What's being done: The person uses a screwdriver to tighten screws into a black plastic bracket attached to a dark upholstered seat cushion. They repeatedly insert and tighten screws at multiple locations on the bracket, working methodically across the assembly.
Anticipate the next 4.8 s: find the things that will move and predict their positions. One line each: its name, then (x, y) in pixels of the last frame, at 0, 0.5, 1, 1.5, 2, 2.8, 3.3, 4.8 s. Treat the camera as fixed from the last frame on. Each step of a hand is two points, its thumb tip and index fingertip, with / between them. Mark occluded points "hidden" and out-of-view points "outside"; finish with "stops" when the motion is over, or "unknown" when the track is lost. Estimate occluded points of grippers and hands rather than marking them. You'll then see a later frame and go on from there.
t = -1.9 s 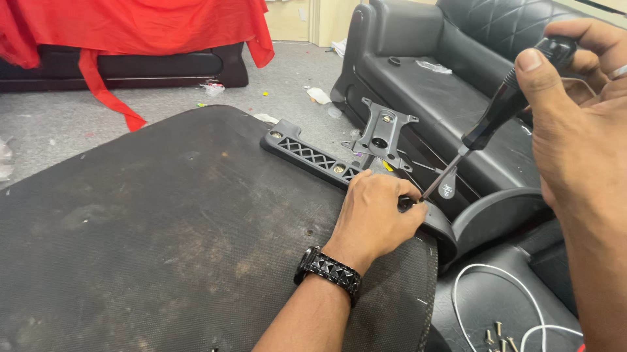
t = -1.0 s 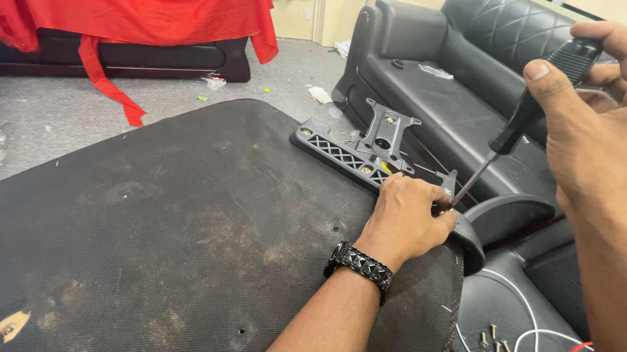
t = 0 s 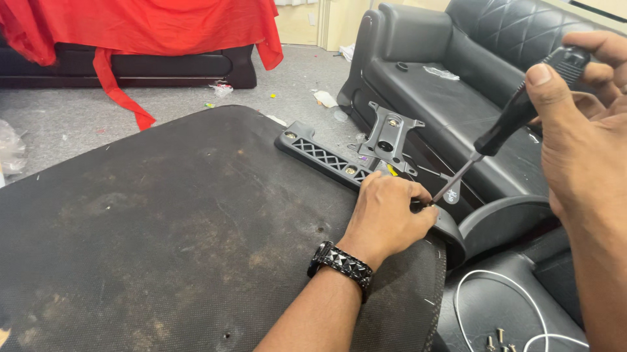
black-handled screwdriver: (502, 129) (513, 130) (512, 130) (512, 133) (513, 135) (505, 130) (520, 135) (518, 133)
right hand: (534, 82)/(570, 48) (552, 77)/(577, 39) (543, 79)/(570, 41) (536, 90)/(566, 51) (533, 89)/(560, 53) (530, 82)/(551, 42) (549, 94)/(577, 51) (549, 75)/(571, 43)

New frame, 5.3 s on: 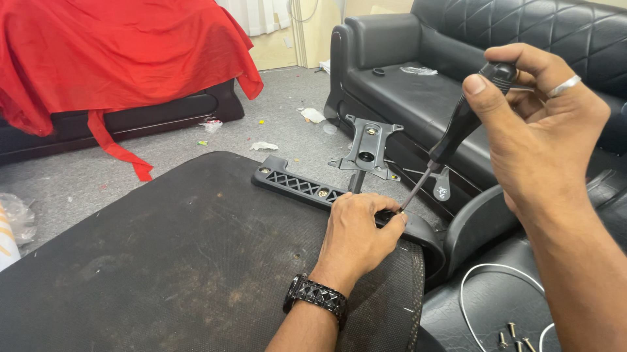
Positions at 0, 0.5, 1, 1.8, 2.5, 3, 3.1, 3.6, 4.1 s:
black-handled screwdriver: (450, 141) (446, 134) (449, 130) (476, 225) (451, 237) (453, 239) (454, 239) (457, 245) (454, 247)
left hand: (404, 216)/(398, 210) (405, 216)/(398, 209) (404, 213)/(397, 209) (410, 213)/(394, 211) (407, 221)/(395, 218) (402, 221)/(392, 217) (399, 219)/(390, 215) (392, 216)/(392, 208) (384, 216)/(388, 202)
right hand: (475, 83)/(490, 56) (479, 78)/(484, 44) (478, 70)/(506, 30) (411, 176)/(415, 160) (388, 206)/(405, 186) (392, 204)/(399, 183) (395, 205)/(401, 185) (396, 209)/(401, 184) (390, 211)/(403, 185)

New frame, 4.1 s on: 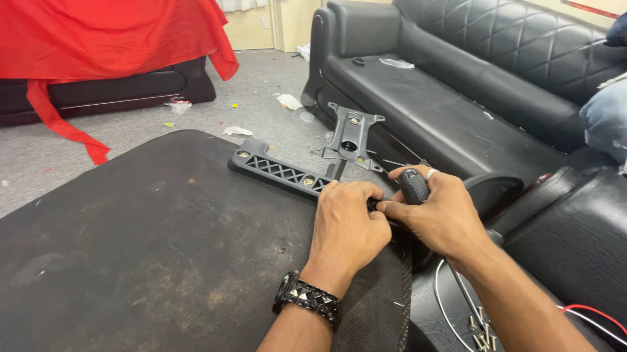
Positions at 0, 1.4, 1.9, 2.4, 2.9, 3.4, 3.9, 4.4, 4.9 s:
black-handled screwdriver: (441, 244) (440, 248) (439, 243) (439, 245) (439, 246) (442, 243) (442, 243) (456, 256) (528, 332)
brass screw: hidden (380, 205) (382, 202) (383, 202) (384, 203) (385, 202) (384, 202) (410, 210) hidden
left hand: (375, 211)/(379, 197) (367, 209)/(375, 195) (380, 207)/(375, 199) (380, 206)/(374, 195) (380, 206)/(373, 194) (384, 206)/(377, 195) (381, 207)/(375, 205) (416, 236)/(406, 217) (485, 320)/(490, 312)
right hand: (381, 206)/(394, 180) (384, 207)/(384, 175) (384, 207)/(388, 177) (383, 207)/(392, 180) (384, 207)/(391, 177) (384, 210)/(387, 170) (388, 206)/(390, 169) (424, 204)/(425, 176) (484, 277)/(482, 247)

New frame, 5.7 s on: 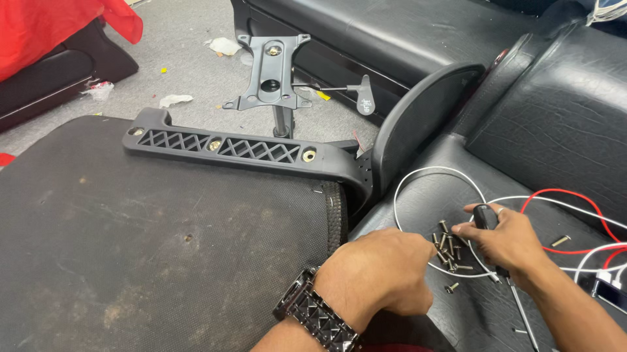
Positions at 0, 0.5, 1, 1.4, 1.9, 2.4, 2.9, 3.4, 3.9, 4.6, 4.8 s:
black-handled screwdriver: (505, 274) (458, 234) (384, 163) (326, 166) (342, 158) (382, 185) (403, 181) (288, 66) (245, 86) (231, 84) (215, 87)
dark seat cushion: (93, 274) (93, 274) (69, 306) (93, 304) (94, 308) (99, 297) (94, 304) (84, 311) stops
black plastic armrest bracket: (228, 149) (228, 149) (210, 154) (225, 147) (231, 147) (261, 166) (277, 169) (276, 174) stops
brass screw: (215, 145) (215, 145) (215, 145) (215, 145) (215, 145) (215, 145) (215, 145) (215, 145) (225, 180) (221, 181) (214, 184)
left hand: (404, 290)/(410, 277) (412, 146)/(415, 134) (254, 144)/(244, 146) (216, 154)/(219, 137) (202, 152)/(182, 125) (222, 166)/(221, 141) (233, 167)/(232, 136) (251, 185)/(249, 154) stops
right hand: (456, 230)/(468, 212) (417, 189)/(410, 171) (312, 131)/(318, 113) (266, 124)/(267, 110) (278, 182)/(301, 154) (315, 217)/(339, 183) (332, 196)/(340, 161) (281, 38)/outside (237, 63)/outside (214, 64)/outside (191, 66)/outside

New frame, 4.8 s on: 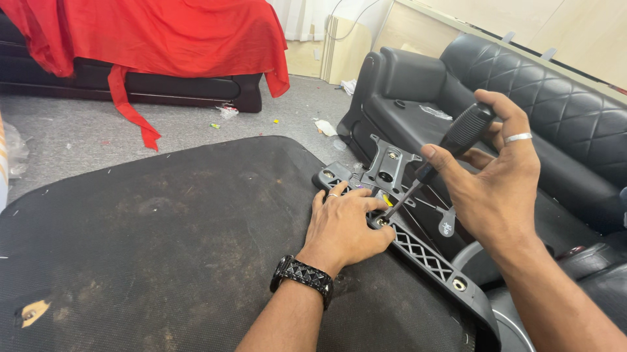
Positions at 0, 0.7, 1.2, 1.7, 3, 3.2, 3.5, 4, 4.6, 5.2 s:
black-handled screwdriver: (433, 164) (418, 161) (417, 158) (412, 158) (417, 158) (415, 158) (419, 158) stops
left hand: (387, 233)/(384, 206) (384, 232)/(385, 205) (384, 233)/(383, 207) (391, 210)/(391, 197) (386, 217)/(389, 204) stops
right hand: (425, 146)/(476, 91) (427, 117)/(444, 90) (442, 117)/(438, 94) (421, 116)/(428, 86) (433, 107)/(442, 88) (447, 109)/(440, 93) (435, 107)/(443, 86) (439, 105)/(447, 84) (448, 110)/(454, 88) (457, 108)/(454, 90)

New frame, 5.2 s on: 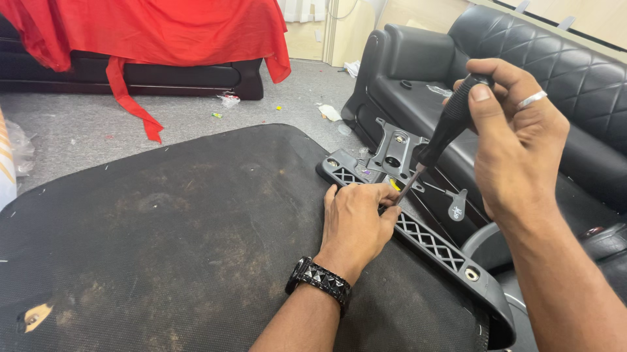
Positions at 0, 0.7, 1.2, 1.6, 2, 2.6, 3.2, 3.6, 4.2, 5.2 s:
right hand: (475, 91)/(471, 71) (456, 83)/(457, 60) (468, 81)/(461, 64) (469, 89)/(468, 70) (454, 85)/(465, 67) (467, 84)/(469, 65) (471, 93)/(465, 71) (472, 87)/(466, 66) (475, 92)/(471, 70) (459, 92)/(461, 64)

